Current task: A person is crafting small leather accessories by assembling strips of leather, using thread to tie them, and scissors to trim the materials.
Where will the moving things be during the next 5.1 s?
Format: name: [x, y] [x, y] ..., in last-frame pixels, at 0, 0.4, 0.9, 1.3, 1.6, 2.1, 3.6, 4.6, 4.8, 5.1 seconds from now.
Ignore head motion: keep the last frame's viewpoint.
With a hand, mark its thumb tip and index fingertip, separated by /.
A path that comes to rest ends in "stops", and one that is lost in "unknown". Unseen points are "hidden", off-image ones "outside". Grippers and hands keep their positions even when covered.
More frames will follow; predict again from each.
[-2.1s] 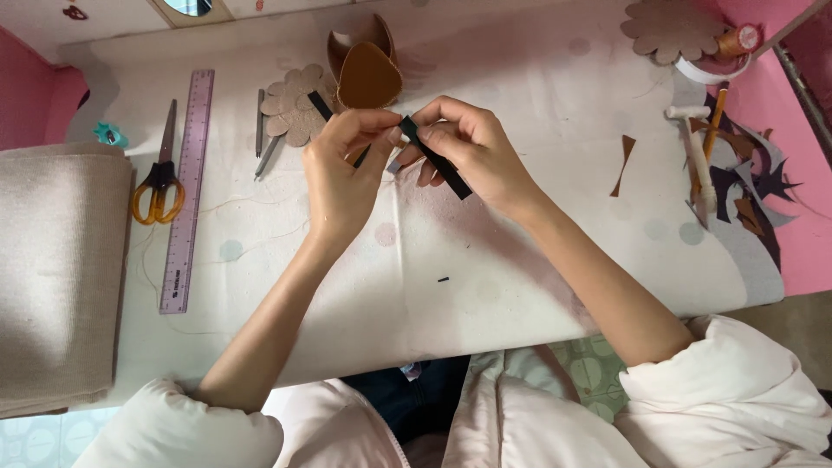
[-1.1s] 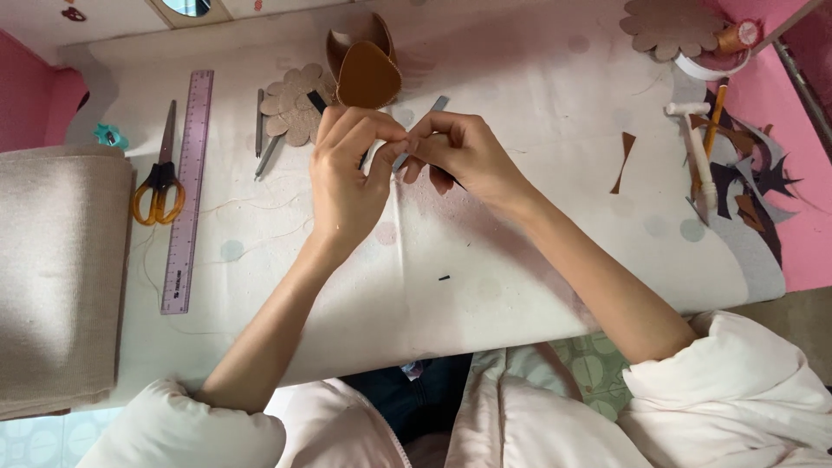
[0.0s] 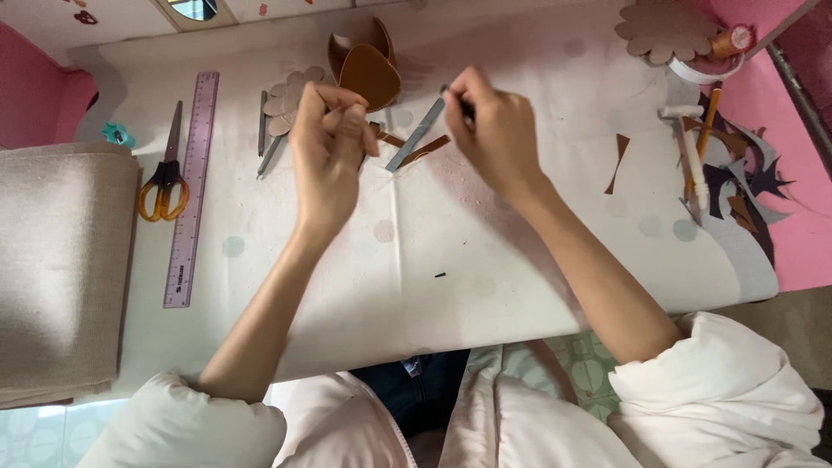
black leather strip with gray backing: [465, 108] [542, 54] [460, 108] [433, 149] [474, 110] [578, 46] [458, 147] [451, 166] stops
needle with tan thread: [377, 117] [375, 92] [361, 123] [394, 137] [369, 109] [207, 79] [396, 149] [411, 145] stops
left hand: [353, 107]/[359, 112] [234, 91]/[248, 84] [340, 108]/[341, 101] [391, 138]/[398, 147] [342, 112]/[340, 123] [179, 73]/[183, 71] [379, 139]/[397, 135] [394, 149]/[411, 129] stops
right hand: [450, 94]/[452, 109] [531, 34]/[539, 49] [442, 98]/[441, 108] [405, 134]/[408, 142] [451, 92]/[452, 102] [565, 27]/[566, 32] [428, 113]/[428, 125] [429, 130]/[419, 140] stops

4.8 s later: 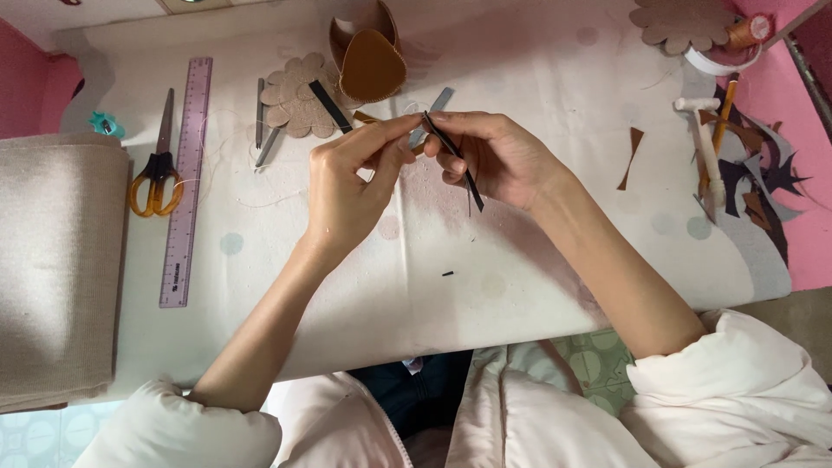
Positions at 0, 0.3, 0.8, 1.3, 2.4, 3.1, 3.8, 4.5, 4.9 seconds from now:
black leather strip with gray backing: [456, 157] [455, 155] [453, 150] [450, 153] [438, 145] [447, 171] hidden hidden [498, 67]
needle with tan thread: [415, 134] [415, 135] [410, 136] [408, 138] [404, 139] [406, 148] [314, 95] [98, 92] [376, 134]
left hand: [400, 137]/[417, 116] [400, 138]/[417, 120] [398, 143]/[411, 134] [394, 145]/[407, 139] [391, 126]/[400, 124] [409, 139]/[409, 146] [278, 86]/[286, 90] [60, 106]/[73, 89] [366, 112]/[381, 115]
right hand: [435, 115]/[425, 129] [434, 112]/[425, 130] [426, 121]/[417, 126] [421, 129]/[419, 131] [411, 131]/[412, 131] [411, 144]/[409, 148] [512, 93]/[504, 88] [654, 11]/[648, 14] [479, 52]/[482, 56]

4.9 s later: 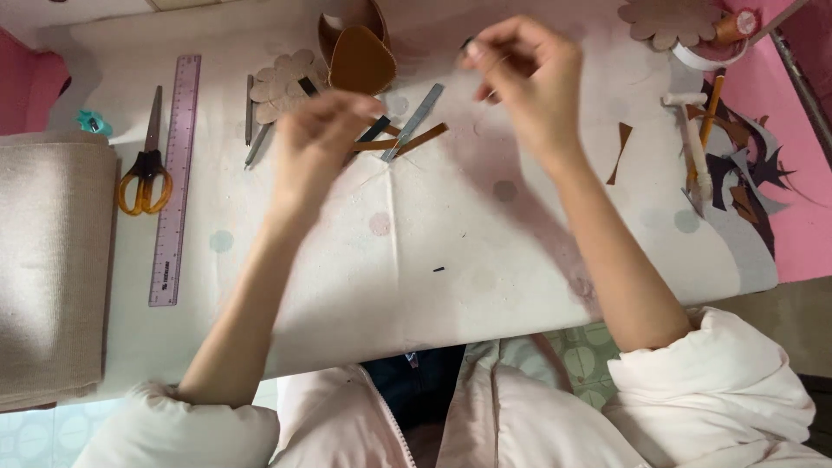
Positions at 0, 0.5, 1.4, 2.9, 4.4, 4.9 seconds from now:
black leather strip with gray backing: [491, 60] [448, 123] hidden [447, 151] [427, 137] [422, 145]
needle with tan thread: [370, 127] [408, 129] [161, 92] [393, 137] [326, 192] [310, 255]
left hand: [360, 105]/[375, 109] [399, 126]/[418, 155] [117, 52]/[134, 60] [388, 129]/[396, 123] [380, 130]/[377, 141] [334, 207]/[331, 223]
right hand: [472, 45]/[475, 49] [416, 103]/[421, 109] outside/[608, 30] [412, 119]/[412, 135] [414, 127]/[400, 125] [423, 148]/[410, 142]

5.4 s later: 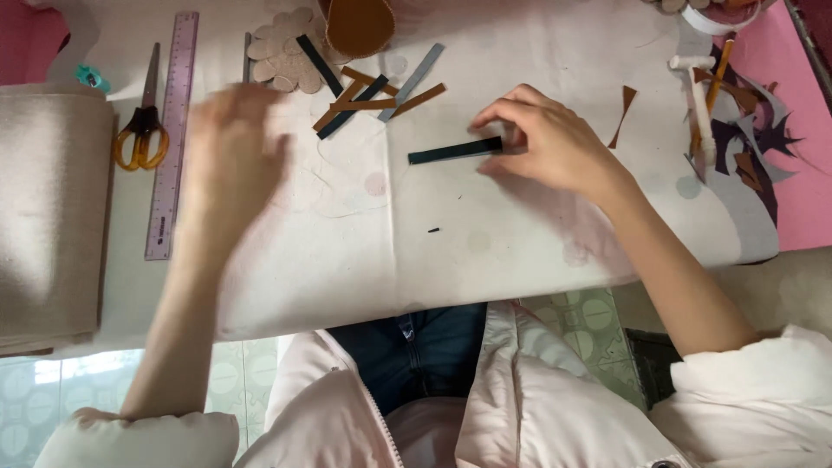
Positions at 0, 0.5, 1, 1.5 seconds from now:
left hand: [285, 140]/[284, 102] [437, 157]/[436, 150] [432, 155]/[440, 156] [390, 159]/[410, 157]
right hand: [477, 172]/[474, 134] [491, 158]/[491, 142] [508, 157]/[498, 167] [524, 175]/[491, 159]

